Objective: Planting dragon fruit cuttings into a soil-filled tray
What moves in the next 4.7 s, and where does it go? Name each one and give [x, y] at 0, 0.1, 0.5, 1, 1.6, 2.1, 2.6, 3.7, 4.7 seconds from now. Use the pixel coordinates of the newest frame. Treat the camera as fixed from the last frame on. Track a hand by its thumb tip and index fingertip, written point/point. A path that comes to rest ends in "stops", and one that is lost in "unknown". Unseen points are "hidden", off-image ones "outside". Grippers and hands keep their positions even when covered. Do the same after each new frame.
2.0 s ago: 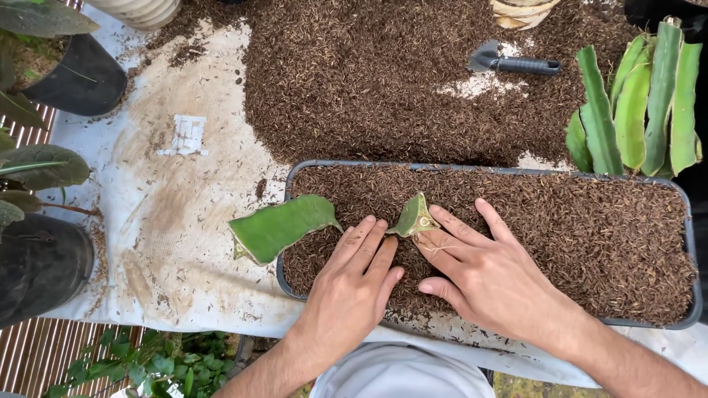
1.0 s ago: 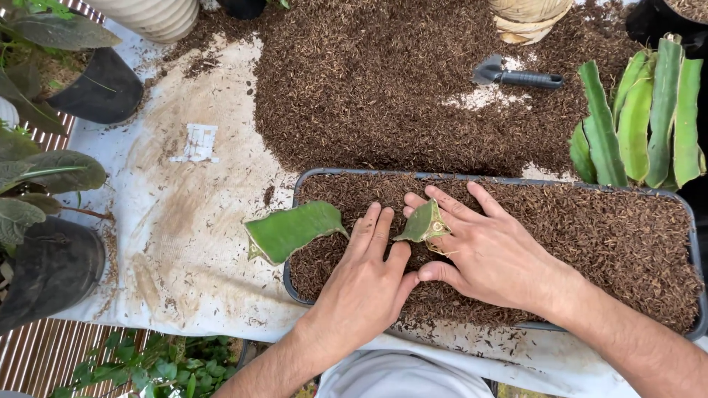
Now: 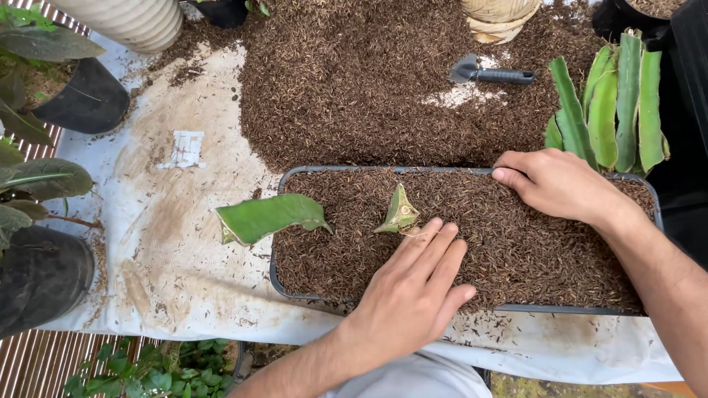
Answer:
long soil-filled planter tray: [467, 240] [467, 240] [453, 237] [426, 236] [419, 232] stops
left hand: [474, 292]/[463, 243] [474, 282]/[454, 225] [473, 287]/[438, 222] [440, 277]/[403, 215] [437, 279]/[397, 219] [427, 281]/[395, 222] [417, 294]/[395, 225] [418, 273]/[396, 227] [422, 276]/[391, 241]
right hand: [497, 175]/[499, 179] [492, 174]/[502, 179] [484, 171]/[487, 177] [449, 168]/[454, 176] [409, 226]/[399, 206] [408, 252]/[400, 229] [410, 271]/[411, 230] [409, 271]/[415, 231] [402, 260]/[417, 237]

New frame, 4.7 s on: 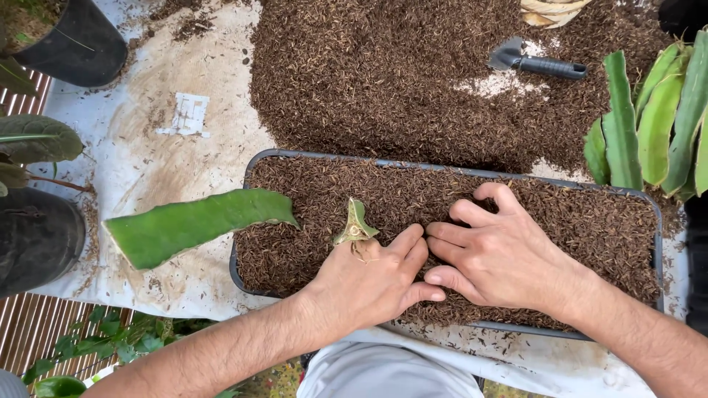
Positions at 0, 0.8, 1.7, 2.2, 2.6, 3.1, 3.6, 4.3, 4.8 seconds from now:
left hand: [444, 294]/[412, 249] [450, 306]/[404, 256] [459, 311]/[398, 264] [456, 321]/[395, 268] [458, 311]/[403, 254] [445, 316]/[398, 257] [452, 313]/[401, 259] [458, 314]/[403, 257] [454, 311]/[393, 268]
right hand: [425, 276]/[441, 248] [418, 284]/[443, 254] [410, 285]/[444, 253] [423, 291]/[424, 244] [407, 284]/[441, 246] [432, 288]/[431, 243] [405, 284]/[439, 248] [407, 282]/[436, 243] [417, 277]/[452, 253]

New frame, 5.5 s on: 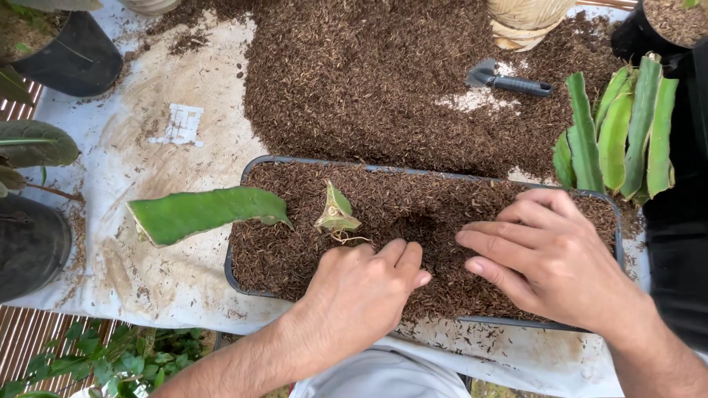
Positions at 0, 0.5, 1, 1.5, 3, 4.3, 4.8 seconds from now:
grey-green dragon fruit cutting: [642, 124] [642, 124] [649, 109] [637, 112] [518, 186] [476, 213] [476, 213]
left hand: [429, 273]/[404, 269] [533, 214]/[562, 169] [637, 133]/[613, 140] [635, 108]/[616, 109] [477, 221]/[479, 161] [433, 276]/[410, 220] [434, 276]/[410, 221]
right hand: [465, 264]/[457, 235] [577, 209]/[568, 188] [639, 127]/[655, 118] [646, 99]/[659, 105] [484, 211]/[492, 178] [456, 231]/[462, 216] [458, 232]/[466, 212]

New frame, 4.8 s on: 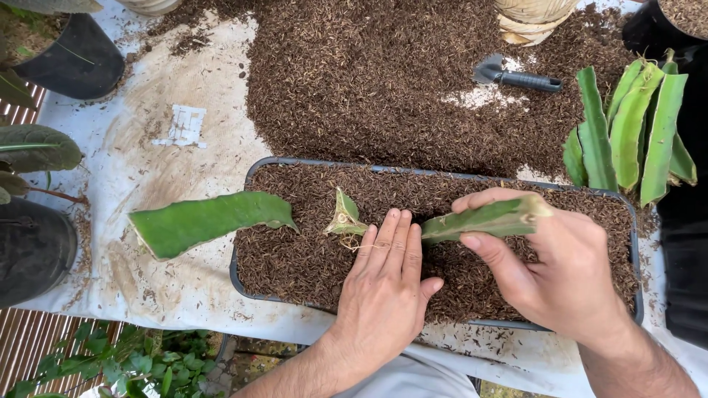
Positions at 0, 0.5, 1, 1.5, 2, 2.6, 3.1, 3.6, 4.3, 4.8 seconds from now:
grey-green dragon fruit cutting: [485, 219] [481, 221] [480, 218] [478, 223] [486, 223] [496, 219] [492, 213] [501, 234] [483, 240] [474, 244]
left hand: [441, 281]/[415, 225] [448, 262]/[440, 203] [456, 237]/[466, 206] [454, 239]/[468, 206] [461, 239]/[468, 208] [465, 238]/[469, 205] [463, 235]/[463, 199] [441, 285]/[433, 243] [391, 285]/[405, 262] [411, 280]/[412, 248]
right hand: [466, 239]/[474, 218] [457, 241]/[459, 208] [488, 261]/[502, 185] [456, 285]/[440, 194] [500, 284]/[486, 239] [475, 299]/[469, 283] [444, 272]/[448, 285] [487, 244]/[497, 210] [472, 255]/[483, 219] [465, 257]/[476, 223]

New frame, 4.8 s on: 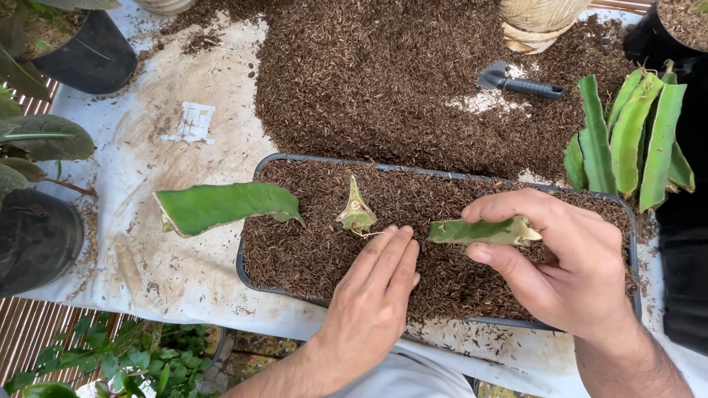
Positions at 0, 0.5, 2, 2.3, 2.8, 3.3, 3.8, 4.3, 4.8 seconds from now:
grey-green dragon fruit cutting: [481, 231] [463, 227] [475, 232] [472, 238] stops
left hand: [416, 273]/[417, 243] [418, 277]/[412, 236] [431, 248]/[426, 220] [426, 243]/[425, 227] [433, 252]/[433, 199] [429, 247]/[421, 219] [433, 251]/[420, 212] [429, 260]/[418, 223] [427, 253]/[415, 219]
right hand: [471, 247]/[481, 216] [454, 245]/[465, 217] [463, 256]/[460, 228] [467, 234]/[437, 210] [488, 247]/[426, 206] [446, 259]/[432, 220] [438, 239]/[411, 188] [442, 226]/[409, 199] [426, 199]/[371, 192]

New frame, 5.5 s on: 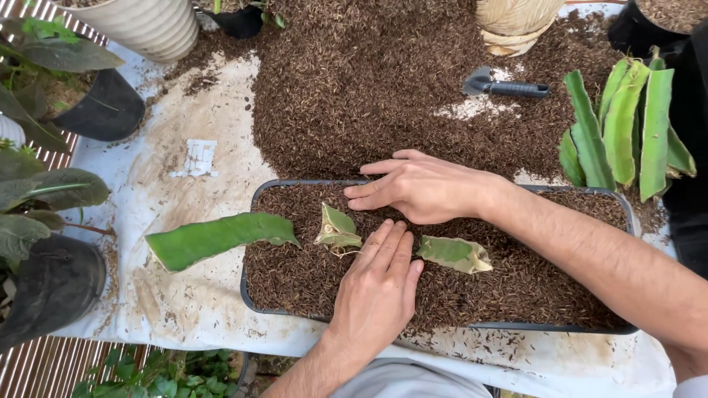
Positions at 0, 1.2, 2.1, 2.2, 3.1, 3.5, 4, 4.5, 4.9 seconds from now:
left hand: [420, 262]/[409, 230] [417, 263]/[410, 232] [418, 256]/[410, 234] [417, 253]/[410, 234] [407, 276]/[406, 252] [404, 290]/[407, 265] [412, 297]/[415, 266] [414, 295]/[411, 268] [426, 289]/[429, 264]
right hand: [403, 203]/[348, 206] [437, 206]/[377, 207] [431, 271]/[420, 235] [429, 263]/[420, 230] [423, 310]/[413, 274] [427, 356]/[410, 324] [430, 336]/[415, 286] [463, 354]/[457, 314] [459, 304]/[462, 257]

